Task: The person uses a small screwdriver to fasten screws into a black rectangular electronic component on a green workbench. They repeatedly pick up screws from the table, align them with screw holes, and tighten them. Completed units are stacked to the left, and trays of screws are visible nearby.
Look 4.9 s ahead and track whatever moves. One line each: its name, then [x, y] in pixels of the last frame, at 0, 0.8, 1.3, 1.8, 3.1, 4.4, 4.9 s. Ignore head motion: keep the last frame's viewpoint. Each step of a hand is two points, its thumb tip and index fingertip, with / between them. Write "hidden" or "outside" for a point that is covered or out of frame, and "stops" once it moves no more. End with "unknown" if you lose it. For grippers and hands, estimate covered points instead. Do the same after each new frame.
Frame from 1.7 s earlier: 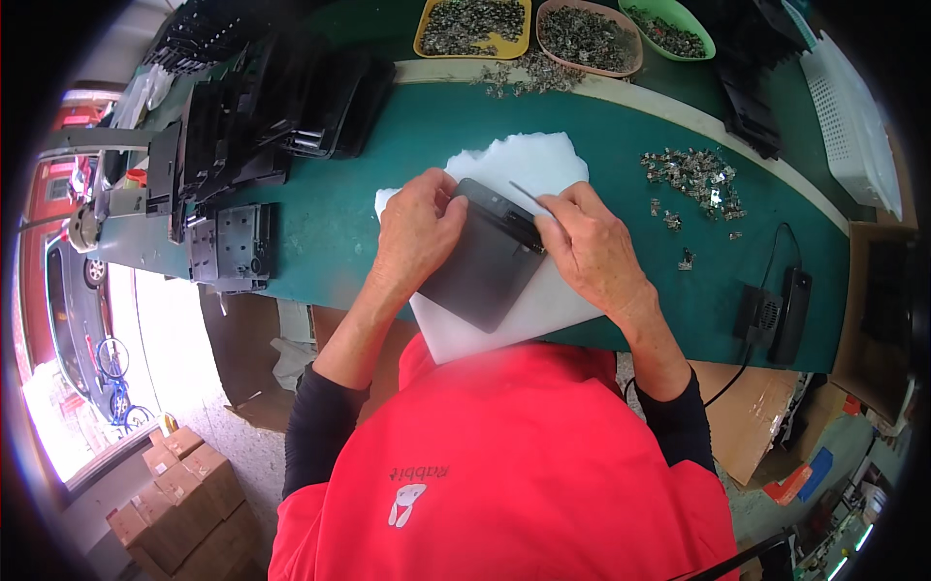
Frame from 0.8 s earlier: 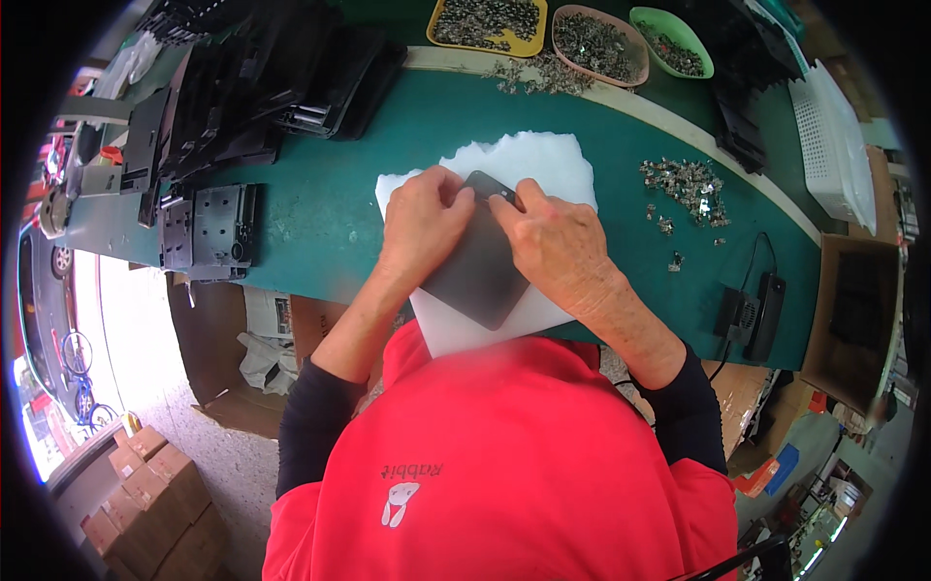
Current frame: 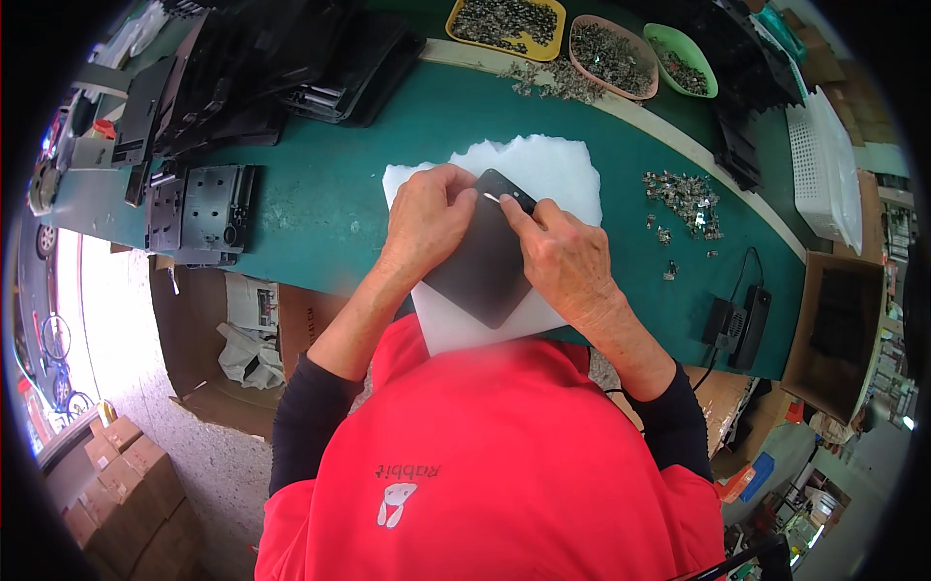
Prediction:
small yellow-handled screwdriver: [509, 208] [511, 210] [509, 208] hidden [543, 262] [586, 258] [581, 203]
black rectangular plastic panel: [483, 250] [487, 250] [489, 250] [490, 251] [480, 210] stops
left hand: [466, 191]/[466, 185] [465, 192]/[469, 188] [469, 193]/[472, 189] [475, 195]/[470, 186] [508, 257]/[513, 243] [523, 265]/[525, 235] [522, 266]/[525, 233]
right hand: [529, 235]/[512, 201] [526, 237]/[512, 200] [529, 236]/[508, 200] [517, 227]/[518, 228] [547, 264]/[551, 268] [563, 242]/[560, 220] [547, 204]/[547, 190]

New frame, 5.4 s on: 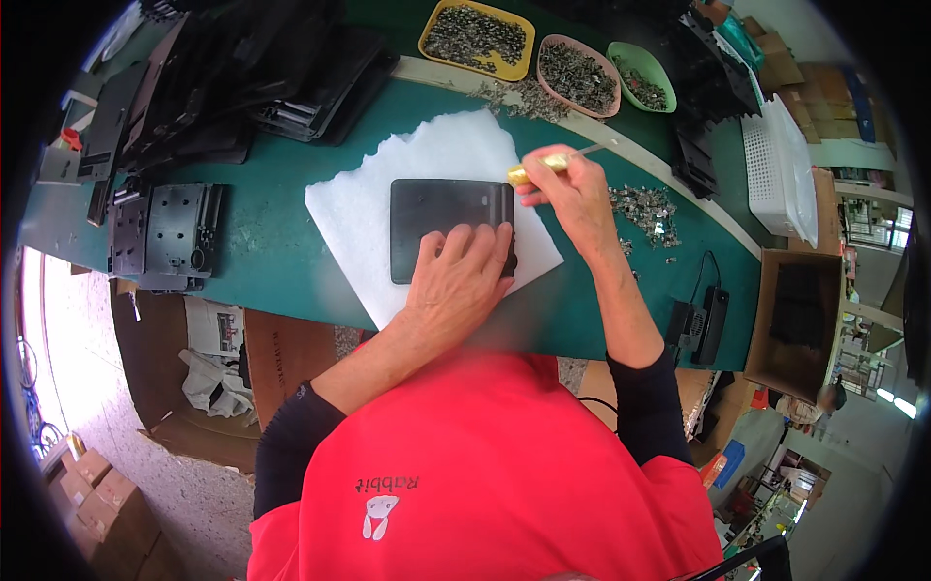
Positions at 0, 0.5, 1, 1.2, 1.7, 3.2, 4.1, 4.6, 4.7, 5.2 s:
small yellow-handled screwdriver: [556, 163] [542, 209] [502, 194] [548, 185] [519, 237] [761, 265] [715, 195] [714, 167] [716, 170] [731, 211]
black rectangular plastic panel: [451, 229] [452, 229] [446, 229] [454, 226] [456, 225] [751, 205] [699, 148] [691, 145] [692, 146] [707, 179]
small stack of black plastic panels: [692, 164] [692, 164] [692, 164] [692, 164] [692, 164] [692, 164] [692, 164] [681, 159] [682, 160] [699, 192]
left hand: [503, 281]/[506, 228] [500, 284]/[503, 234] [496, 280]/[500, 233] [494, 275]/[501, 232] [482, 257]/[493, 239] [670, 184]/[686, 169] [671, 178]/[677, 156] [680, 157]/[662, 145] [683, 153]/[660, 125] [695, 199]/[676, 185]
right hand: [526, 163]/[523, 163] [508, 210]/[514, 213] [485, 196]/[495, 192] [530, 189]/[530, 200] [506, 234]/[502, 228] [753, 241]/[759, 238] [710, 188]/[712, 178] [701, 158]/[698, 166] [705, 160]/[700, 167] [722, 198]/[714, 201]

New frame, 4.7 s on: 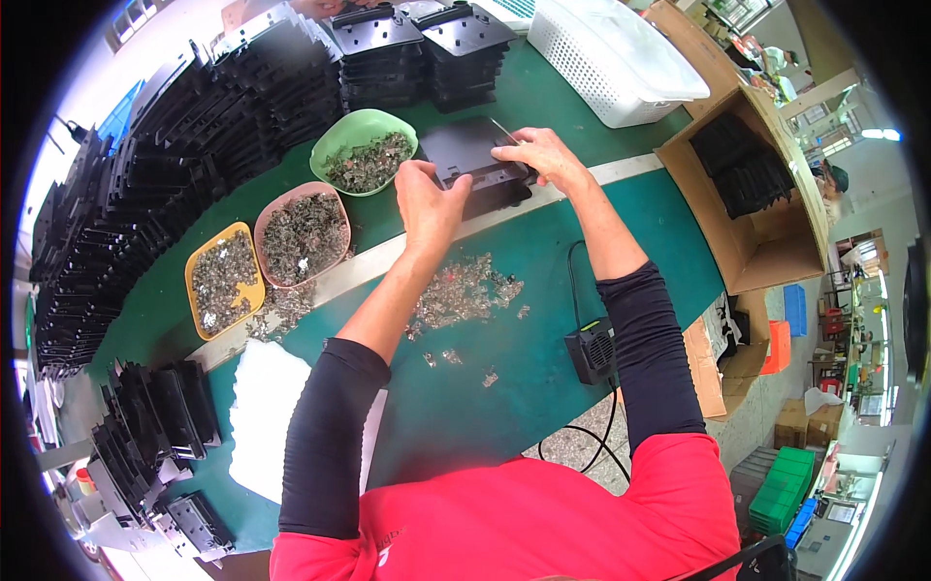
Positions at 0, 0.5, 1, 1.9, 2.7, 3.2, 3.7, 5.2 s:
small yellow-handled screwdriver: [521, 144] [569, 173] [585, 207] [587, 197] [579, 188] [603, 180] [378, 350] [430, 283]
black rectangular plastic panel: [468, 155] [513, 171] [533, 197] stops
small stack of black plastic panels: [474, 177] [518, 190] [536, 214] stops
white foam sheet: [297, 433] [297, 433] [297, 433] [297, 433] [297, 433] [297, 433] [307, 429] [339, 433]
left hand: [464, 174]/[424, 168] [517, 206]/[493, 204] [536, 238]/[513, 231] [518, 228]/[498, 190] [509, 225]/[486, 191] [431, 232]/[433, 218] [320, 418]/[299, 394] [223, 524]/[198, 523]
right hand: [496, 151]/[507, 154] [545, 174]/[546, 177] [563, 206]/[564, 211] [571, 202]/[572, 191] [566, 192]/[567, 185] [598, 179]/[594, 184] [384, 359]/[385, 349] [411, 295]/[405, 290]

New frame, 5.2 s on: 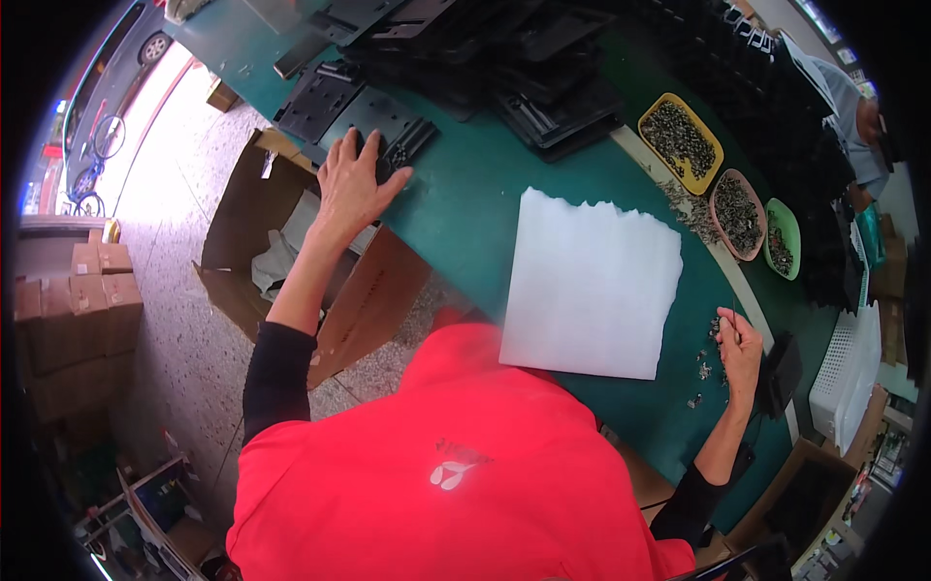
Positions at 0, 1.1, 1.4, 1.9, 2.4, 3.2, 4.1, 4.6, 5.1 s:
small yellow-handled screwdriver: [736, 330] [699, 350] [714, 354] [698, 347] [690, 346] [723, 327] [682, 315] [681, 322] [686, 295]
black rectangular plastic panel: [378, 134] [602, 289] [608, 296] [610, 296] [606, 287] [629, 287] [621, 302] stops
left hand: [389, 167]/[375, 132] [604, 323]/[641, 289] [601, 297]/[645, 266] [621, 284]/[656, 265] [619, 345]/[653, 298] [622, 215]/[629, 203] [657, 295]/[651, 299] [658, 296]/[653, 304] [627, 299]/[646, 260]
right hand: [724, 318]/[720, 310] [697, 355]/[701, 351] [701, 347]/[709, 350] [690, 349]/[694, 345] [682, 347]/[688, 342] [701, 319]/[698, 324] [661, 297]/[655, 291] [664, 302]/[657, 304] [669, 285]/[665, 292]

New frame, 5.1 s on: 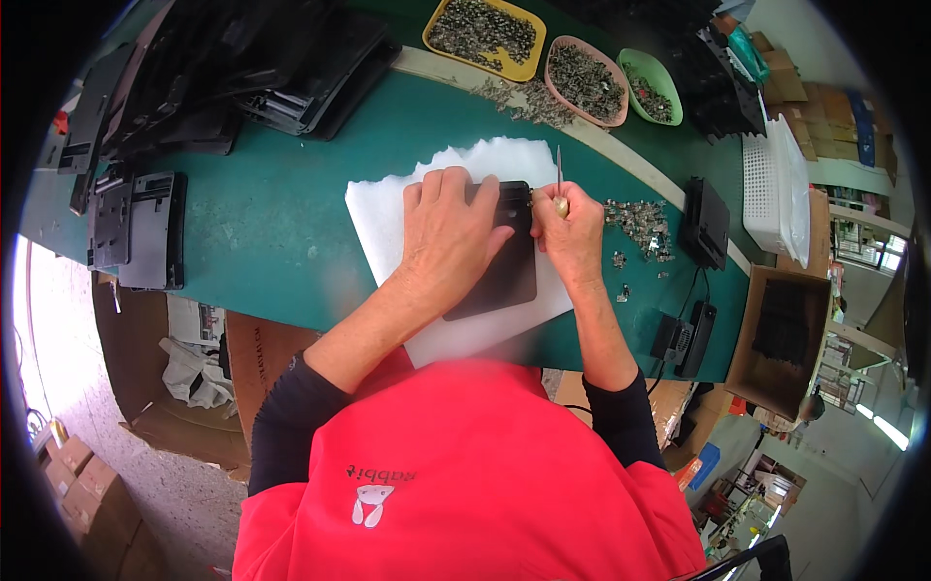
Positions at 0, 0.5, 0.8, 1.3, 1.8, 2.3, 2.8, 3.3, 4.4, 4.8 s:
small yellow-handled screwdriver: [560, 195] [545, 207] [561, 204] [564, 196] [552, 232] [531, 219] [531, 219] [477, 211] [470, 203] [468, 200]
left hand: [493, 234]/[492, 183] [493, 233]/[492, 182] [512, 234]/[499, 189] [516, 228]/[498, 183] [506, 231]/[502, 180] [507, 232]/[502, 182] [500, 217]/[481, 185] [446, 216]/[424, 194] [450, 220]/[434, 204] [453, 215]/[430, 194]
right hand: [535, 194]/[535, 203] [530, 195]/[540, 202] [535, 198]/[543, 197] [534, 191]/[537, 188] [552, 236]/[543, 215] [538, 256]/[538, 214] [540, 229]/[534, 209] [495, 237]/[478, 201] [462, 223]/[465, 217] [494, 234]/[475, 196]

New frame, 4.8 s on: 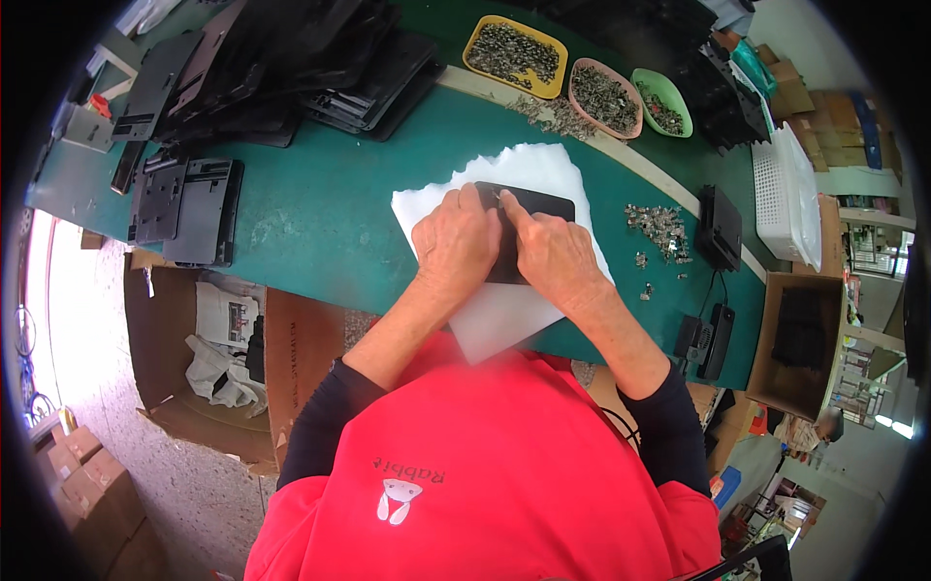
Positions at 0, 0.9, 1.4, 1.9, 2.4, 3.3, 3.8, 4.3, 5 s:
small yellow-handled screwdriver: [505, 202] [527, 193] [539, 188] [639, 206] [584, 188] [594, 184] [597, 188] [598, 192] [589, 206]
black rectangular plastic panel: [514, 235] [515, 237] [517, 239] [519, 260] [523, 260] [523, 260] [523, 260] [523, 260] [517, 214]
white foam sheet: [499, 247] [499, 247] [499, 247] [492, 265] stops
small metal fastener: hidden hidden hidden hidden hidden [564, 173] [566, 177] [566, 191] [561, 202]
left hand: [492, 215]/[471, 195] [491, 215]/[472, 207] [487, 215]/[469, 194] [534, 224]/[548, 210] [515, 128]/[518, 120] [553, 175]/[554, 171] [553, 186]/[557, 173] [491, 240]/[456, 224] [530, 171]/[524, 159]
right hand: [529, 232]/[511, 198] [505, 229]/[506, 222] [547, 193]/[536, 188] [627, 204]/[627, 205] [570, 181]/[569, 182] [567, 176]/[559, 178] [571, 182]/[565, 192] [573, 189]/[568, 193] [569, 200]/[570, 198]

